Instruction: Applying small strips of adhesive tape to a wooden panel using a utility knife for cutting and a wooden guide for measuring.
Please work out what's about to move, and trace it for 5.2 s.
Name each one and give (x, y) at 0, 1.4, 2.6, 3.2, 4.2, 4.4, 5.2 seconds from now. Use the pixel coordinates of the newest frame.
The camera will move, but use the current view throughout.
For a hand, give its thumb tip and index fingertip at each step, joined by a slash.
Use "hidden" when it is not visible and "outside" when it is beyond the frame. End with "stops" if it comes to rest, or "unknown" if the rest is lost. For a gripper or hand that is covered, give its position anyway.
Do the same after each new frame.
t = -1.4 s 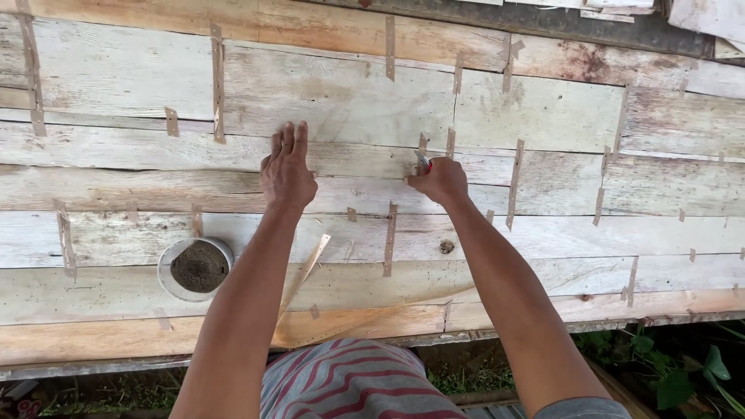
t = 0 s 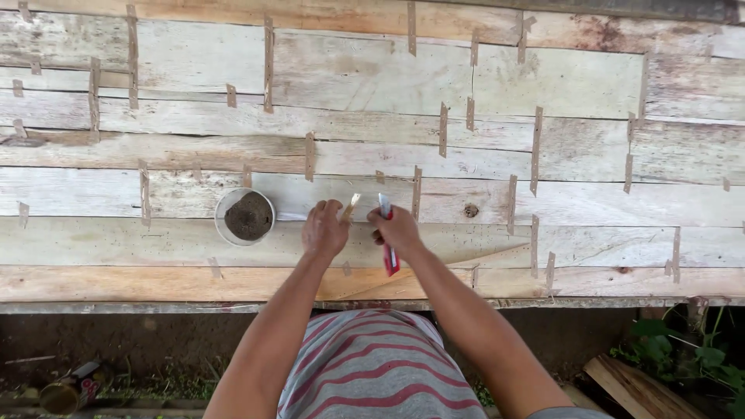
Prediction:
red utility knife: (389, 239) (311, 240) (275, 213) (285, 219) (401, 202) (401, 197) (403, 195)
long strip of brown perforated tape: (349, 213) (276, 260) (268, 256) (278, 260) (349, 233) (347, 233) (347, 214)
left hand: (347, 220)/(341, 209) (268, 223)/(275, 223) (254, 206)/(211, 189) (263, 209)/(224, 190) (370, 173)/(388, 143) (373, 169)/(386, 139) (378, 162)/(399, 146)
right hand: (369, 216)/(372, 218) (280, 218)/(288, 220) (261, 219)/(272, 222) (276, 226)/(281, 230) (397, 163)/(397, 172) stops

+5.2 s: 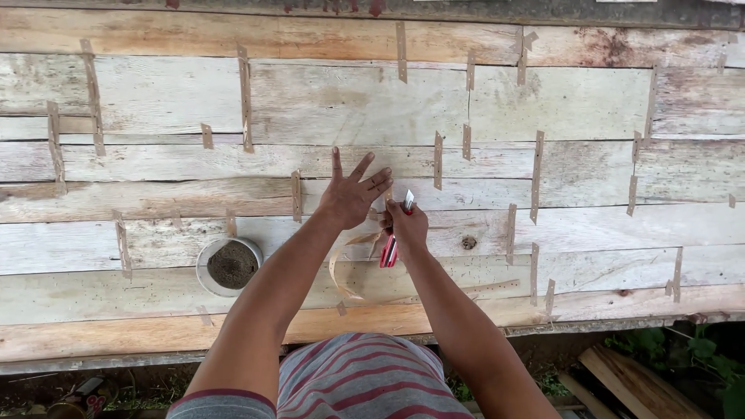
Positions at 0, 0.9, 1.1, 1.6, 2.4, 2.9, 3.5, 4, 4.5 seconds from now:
red utility knife: (395, 235) (396, 234) (396, 237) (405, 240) (417, 201) (444, 213) (399, 173) (400, 165) (402, 168)
long strip of brown perforated tape: (335, 265) (336, 272) (341, 276) (355, 286) (357, 283) (357, 279) (340, 280) (337, 281) (330, 272)
left hand: (366, 202)/(389, 182) (374, 207)/(391, 187) (375, 207)/(392, 191) (382, 196)/(384, 193) (384, 196)/(384, 198) (385, 198)/(383, 199) (371, 209)/(371, 208) (363, 199)/(359, 200) (343, 194)/(340, 194)
right hand: (388, 200)/(389, 209) (387, 200)/(389, 209) (388, 204)/(388, 210) (399, 205)/(395, 205) (414, 205)/(414, 200) (407, 202)/(406, 199) (378, 186)/(400, 181) (381, 171)/(400, 172) (386, 179)/(402, 172)

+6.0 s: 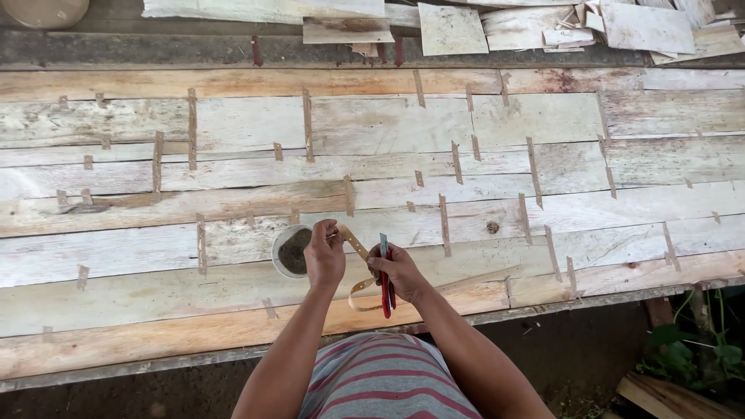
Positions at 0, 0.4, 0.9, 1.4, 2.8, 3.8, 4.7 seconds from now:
red utility knife: (385, 277) (360, 268) (359, 268) (354, 270) (342, 137) stops
long strip of brown perforated tape: (368, 265) (337, 271) (332, 259) (333, 263) (320, 158) (320, 155) (320, 165)
left hand: (335, 235)/(332, 223) (280, 248)/(269, 227) (318, 278)/(306, 242) (324, 277)/(314, 239) (309, 97)/(317, 82) (333, 105)/(336, 96) (333, 114)/(340, 99)
right hand: (365, 259)/(371, 258) (339, 257)/(340, 253) (341, 252)/(345, 256) (336, 256)/(341, 259) (333, 113)/(337, 117) (331, 117)/(335, 123) (336, 116)/(342, 121)

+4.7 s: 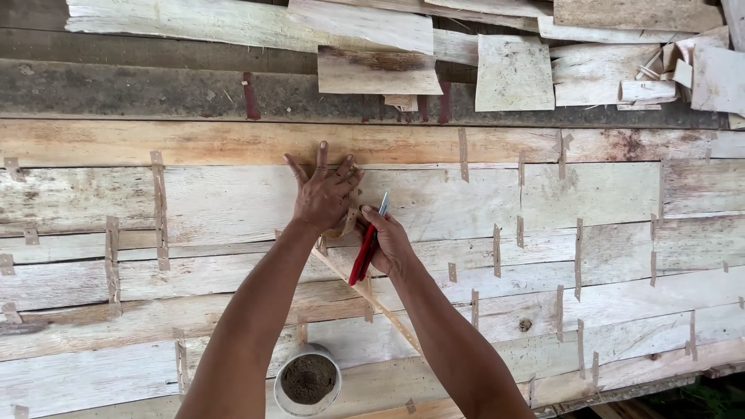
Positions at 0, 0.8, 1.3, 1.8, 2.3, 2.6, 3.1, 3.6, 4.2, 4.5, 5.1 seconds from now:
red utility knife: (368, 242) (407, 230) (417, 179) (429, 174) (373, 152) (363, 152) (353, 154) (382, 163) (384, 177) stops
long strip of brown perforated tape: (335, 270) (347, 279) (345, 279) (346, 280) stops
left hand: (353, 194)/(363, 172) (363, 197)/(371, 178) (361, 203)/(368, 184) (359, 209)/(365, 178) (354, 206)/(362, 171) (356, 209)/(362, 172) stops
right hand: (360, 208)/(365, 209) (412, 190)/(402, 199) (370, 181)/(371, 180) (382, 180)/(385, 179) (362, 159)/(370, 152) (358, 160)/(366, 156) (356, 161)/(361, 154) (359, 162)/(373, 156) (351, 155)/(371, 159) stops

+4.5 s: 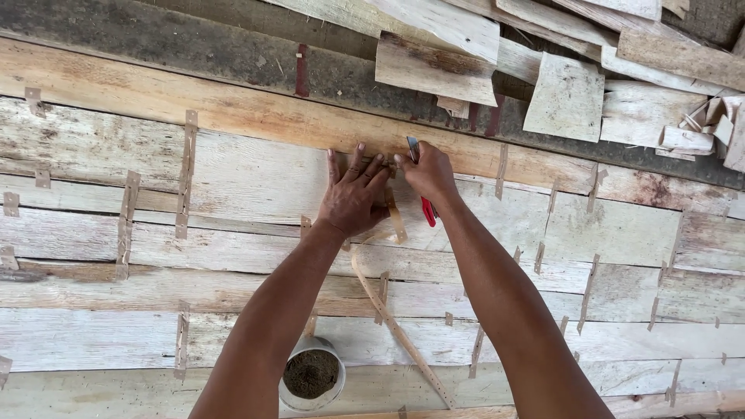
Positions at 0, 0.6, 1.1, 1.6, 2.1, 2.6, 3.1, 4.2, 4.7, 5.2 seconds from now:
red utility knife: (421, 183) (420, 182) (418, 183) (415, 184) (406, 155) (415, 183) (417, 183) (419, 187) (406, 162) (413, 313)
long strip of brown perforated tape: (367, 286) (366, 285) (365, 287) (364, 285) (366, 286) (366, 285) (366, 288) (369, 292) (370, 294) (389, 324)
left hand: (387, 212)/(390, 170) (389, 213)/(392, 165) (391, 206)/(389, 162) (394, 202)/(386, 160) (393, 205)/(385, 160) (389, 206)/(383, 160) (387, 205)/(381, 159) (388, 204)/(382, 161) (386, 206)/(382, 161) (388, 245)/(398, 219)
right hand: (396, 156)/(408, 160) (395, 153)/(407, 161) (394, 155)/(406, 161) (392, 162)/(407, 159) (393, 166)/(408, 156) (393, 163)/(408, 157) (393, 151)/(409, 153) (395, 168)/(410, 159) (396, 179)/(408, 165) (407, 261)/(399, 251)

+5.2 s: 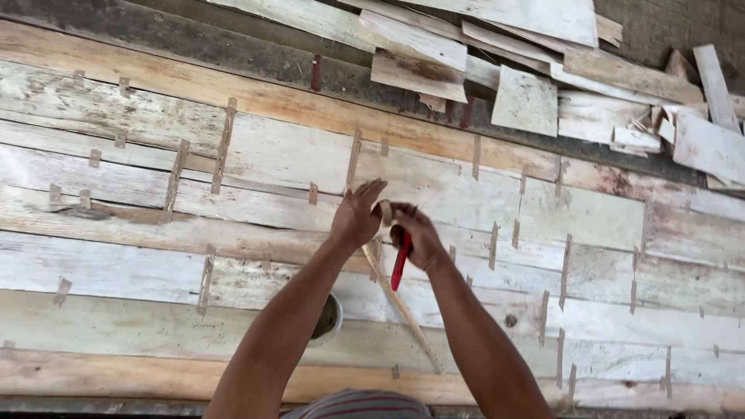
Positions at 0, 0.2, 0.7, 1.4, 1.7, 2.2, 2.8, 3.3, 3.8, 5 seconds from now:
red utility knife: (400, 258) (401, 321) (417, 413) (389, 403) outside outside (256, 396) (237, 377) (281, 253) (271, 267)
long strip of brown perforated tape: (382, 277) (377, 264) (381, 335) (352, 322) (347, 351) (311, 367) (155, 310) (151, 299) stops
left hand: (381, 205)/(388, 182) (377, 258)/(383, 239) (362, 340)/(360, 315) (321, 354)/(316, 350) (335, 370)/(339, 373) (211, 358)/(223, 351) outside outside (238, 251)/(241, 215) (245, 246)/(240, 206)
right hand: (395, 213)/(389, 207) (398, 271)/(389, 273) (395, 375)/(398, 375) (361, 372)/(362, 366) (353, 395)/(352, 384) (321, 417)/(323, 408) (208, 369)/(213, 360) (197, 339)/(210, 325) (270, 256)/(273, 228) (259, 228)/(259, 242)

